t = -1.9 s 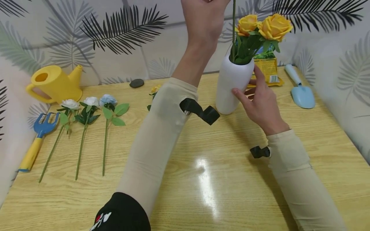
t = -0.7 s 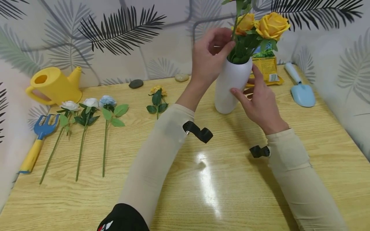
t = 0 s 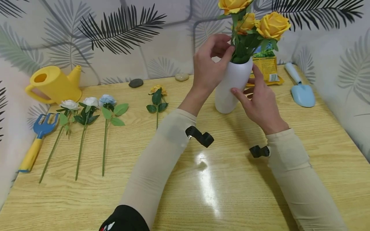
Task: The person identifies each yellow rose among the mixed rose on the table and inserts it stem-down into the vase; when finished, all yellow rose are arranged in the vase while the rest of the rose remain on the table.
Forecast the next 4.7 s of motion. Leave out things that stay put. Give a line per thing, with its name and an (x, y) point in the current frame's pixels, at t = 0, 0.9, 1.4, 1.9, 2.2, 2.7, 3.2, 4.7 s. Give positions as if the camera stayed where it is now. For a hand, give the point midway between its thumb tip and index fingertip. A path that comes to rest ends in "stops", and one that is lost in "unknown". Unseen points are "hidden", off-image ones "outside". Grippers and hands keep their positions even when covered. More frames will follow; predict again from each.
yellow rose with leafy stem: (235, 23) (244, 29) (247, 29) (240, 26) (237, 25) (231, 24) stops
left hand: (229, 49) (232, 53) (234, 53) (230, 51) (230, 51) (229, 53) (225, 57) (159, 112)

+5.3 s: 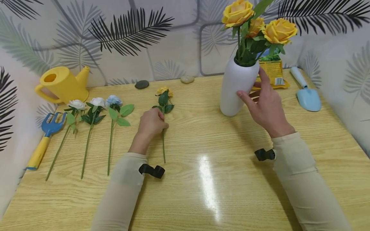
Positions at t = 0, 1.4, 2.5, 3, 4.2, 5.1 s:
yellow rose with leafy stem: (164, 117) (173, 80) (222, 29) (233, 17) (244, 9) (262, 28)
left hand: (168, 122) (177, 92) (219, 55) (228, 35) (240, 22) (247, 52)

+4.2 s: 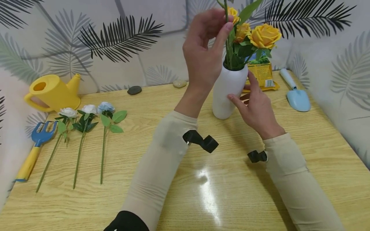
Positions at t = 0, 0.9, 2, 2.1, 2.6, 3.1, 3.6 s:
yellow rose with leafy stem: (227, 18) (245, 35) (243, 42) (241, 42) (234, 46) (231, 52) (231, 52)
left hand: (225, 29) (234, 57) (229, 64) (229, 65) (225, 69) (222, 72) (216, 74)

